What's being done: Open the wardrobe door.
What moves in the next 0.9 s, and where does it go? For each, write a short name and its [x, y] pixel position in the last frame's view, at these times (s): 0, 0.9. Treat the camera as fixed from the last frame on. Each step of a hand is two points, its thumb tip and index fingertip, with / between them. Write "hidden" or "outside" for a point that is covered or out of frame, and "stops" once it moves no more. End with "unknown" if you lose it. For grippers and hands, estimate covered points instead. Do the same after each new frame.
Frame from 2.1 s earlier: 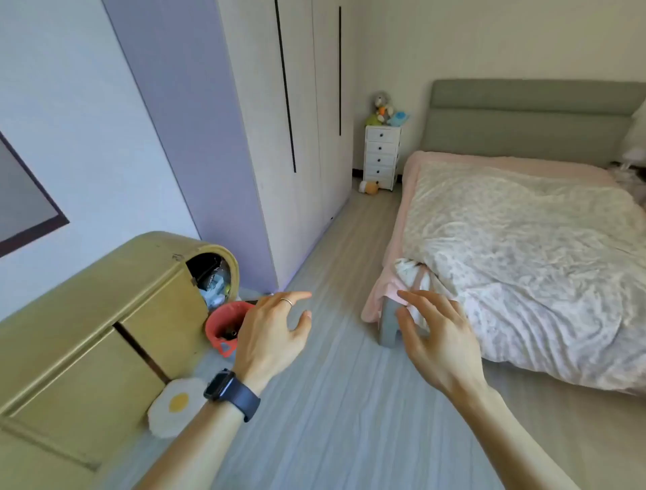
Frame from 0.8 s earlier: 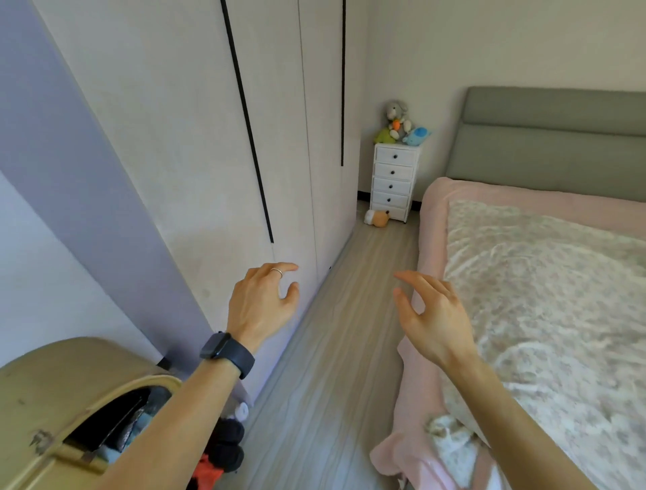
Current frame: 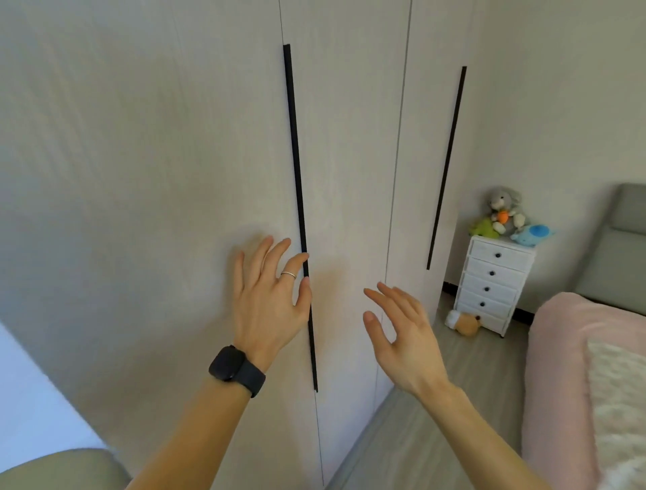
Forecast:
left hand: [301, 277]/[299, 256] [300, 211]/[287, 199]
right hand: [367, 315]/[364, 292] [311, 209]/[314, 178]

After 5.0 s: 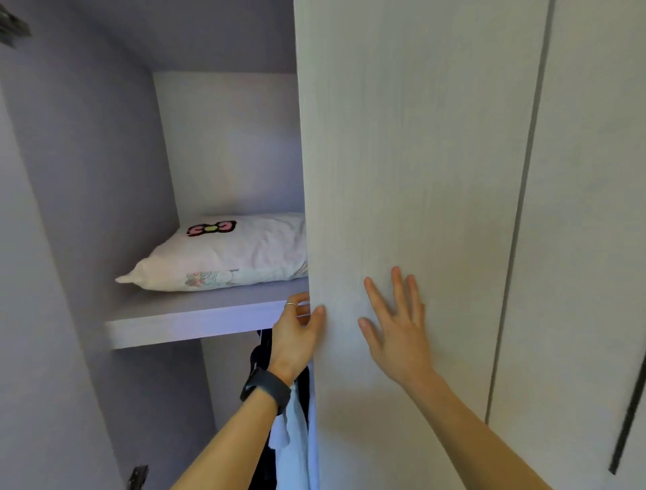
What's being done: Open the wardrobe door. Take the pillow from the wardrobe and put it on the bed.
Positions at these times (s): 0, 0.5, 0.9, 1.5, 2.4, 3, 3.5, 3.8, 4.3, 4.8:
plain pale wardrobe door: [409, 232] [388, 256] [392, 361] outside outside [476, 225] stops
pink pillow with bow patch: [242, 253] [242, 253] [242, 253] [242, 253] [242, 253] [242, 253] [242, 253] [242, 253] [298, 243] [296, 257]
left hand: [321, 305]/[313, 294] [326, 320]/[320, 319] [371, 398]/[372, 378] [498, 487]/[525, 443] outside [502, 485]/[513, 438] [307, 319]/[311, 288] [296, 263]/[292, 228] [299, 269]/[290, 249] [260, 290]/[255, 264]
right hand: [365, 318]/[373, 281] [368, 340]/[381, 301] [376, 456]/[401, 400] outside outside outside [377, 330]/[376, 307] [365, 257]/[370, 221] [375, 266]/[369, 239] [357, 298]/[354, 265]

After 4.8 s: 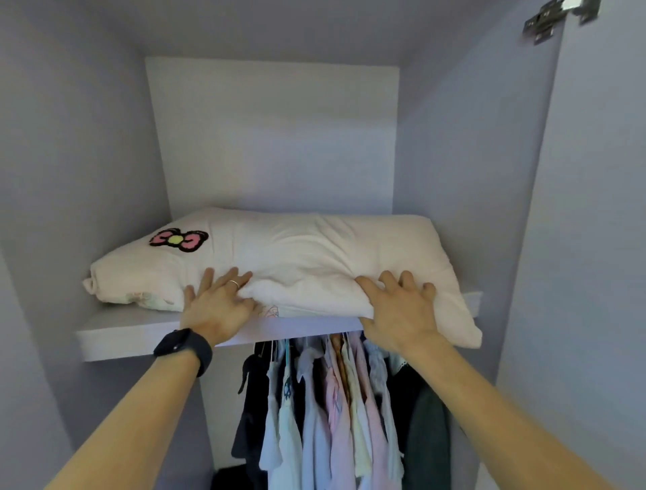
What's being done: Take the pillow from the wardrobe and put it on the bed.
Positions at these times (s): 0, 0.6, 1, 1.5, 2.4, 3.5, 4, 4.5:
pink pillow with bow patch: [293, 263] [315, 337] [322, 337] [312, 318] [298, 353] outside hidden hidden
left hand: [252, 299]/[247, 269] [231, 323]/[185, 311] [216, 282]/[174, 292] [240, 264]/[187, 274] [241, 304]/[193, 282] outside outside unknown
right hand: [361, 312]/[358, 274] [276, 478]/[304, 411] [306, 266]/[327, 238] [307, 240]/[331, 229] [345, 307]/[393, 290] unknown

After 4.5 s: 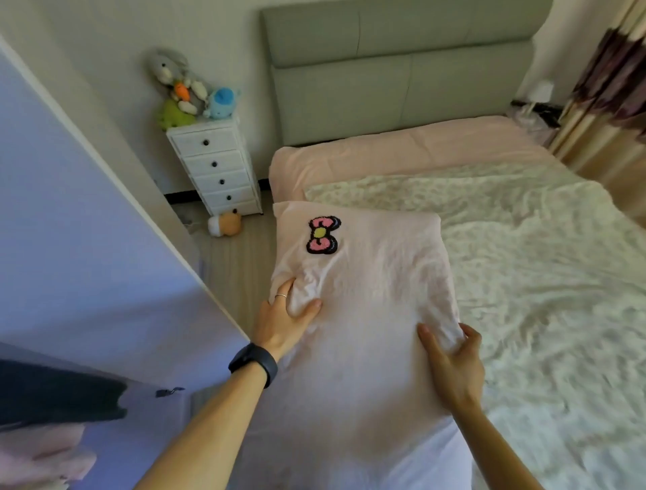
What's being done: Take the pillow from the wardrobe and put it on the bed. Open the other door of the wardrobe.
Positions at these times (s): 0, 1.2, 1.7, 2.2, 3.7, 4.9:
pink pillow with bow patch: [363, 338] [342, 137] [342, 114] [340, 101] [348, 119] [267, 44]
left hand: [319, 297]/[294, 275] [321, 135]/[309, 135] [332, 117]/[324, 119] [345, 107]/[344, 103] [333, 138]/[334, 134] [175, 51]/[171, 49]
right hand: [425, 326]/[456, 325] [383, 150]/[405, 160] [374, 131]/[392, 144] [366, 125]/[378, 139] [335, 148]/[350, 143] [198, 45]/[193, 44]

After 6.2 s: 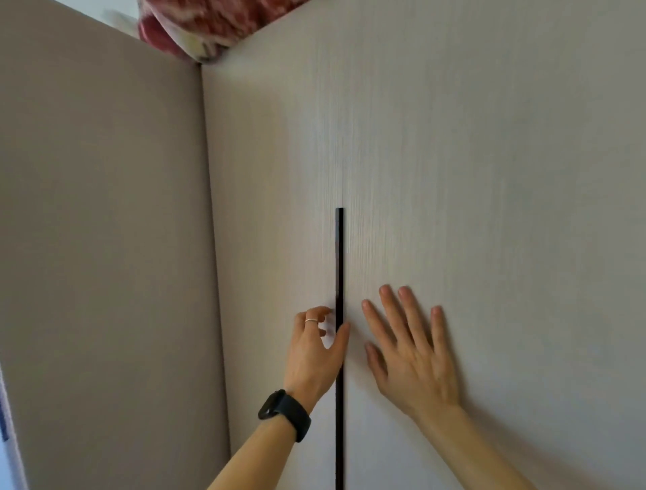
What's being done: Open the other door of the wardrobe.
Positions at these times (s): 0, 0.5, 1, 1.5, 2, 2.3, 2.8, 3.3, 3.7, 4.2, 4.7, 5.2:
wardrobe door with long black handle: [278, 253] [275, 259] [212, 311] [141, 299] [131, 290] [125, 315] stops
plain pale wardrobe door: [495, 253] [495, 253] [495, 253] [495, 253] [495, 253] [495, 253] [495, 253] [489, 316] [464, 351] outside outside outside
left hand: [349, 323]/[332, 307] [336, 330]/[334, 329] [202, 380]/[198, 372] [80, 378]/[49, 371] [14, 365]/outside [38, 417]/[22, 381] [328, 393]/[319, 367] [354, 371]/[353, 382] [333, 398]/[332, 409] outside unknown
right hand: [374, 341]/[377, 296] [370, 339]/[376, 296] [342, 366]/[358, 316] outside/[102, 408] [49, 477]/[73, 407] [108, 472]/[118, 413] [364, 408]/[366, 373] [390, 391]/[407, 353] [380, 423]/[402, 385] outside unknown

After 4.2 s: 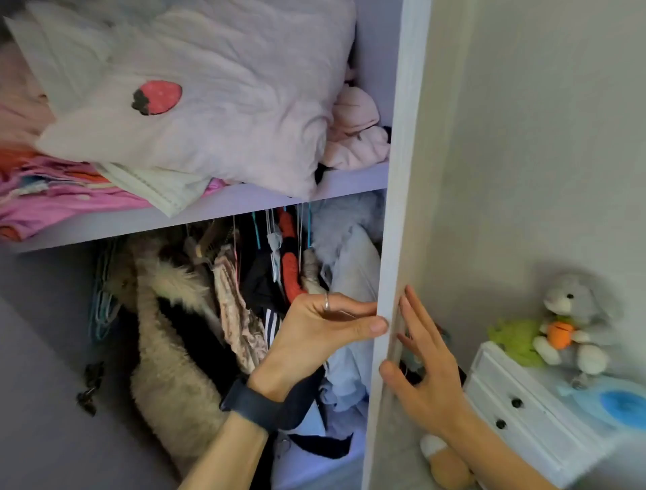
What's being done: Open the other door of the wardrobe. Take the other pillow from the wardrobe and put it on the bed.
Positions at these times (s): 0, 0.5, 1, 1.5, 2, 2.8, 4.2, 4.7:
plain pale wardrobe door: [409, 222] [520, 239] [533, 202] [533, 202] [533, 202] hidden hidden hidden
pink pillow with strawberry patch: [227, 101] [227, 101] [227, 101] [227, 101] [227, 101] [261, 34] outside outside
left hand: [380, 328]/[382, 312] [524, 362]/[572, 300] [507, 345]/[542, 305] [292, 228]/[296, 203] [189, 44]/[181, 27] [224, 3]/outside outside outside
right hand: [383, 354]/[407, 294] [600, 379]/[615, 350] [572, 385]/[607, 365] [352, 235]/[360, 208] [305, 45]/[336, 43] [294, 65]/[326, 49] [285, 469]/[263, 410] outside

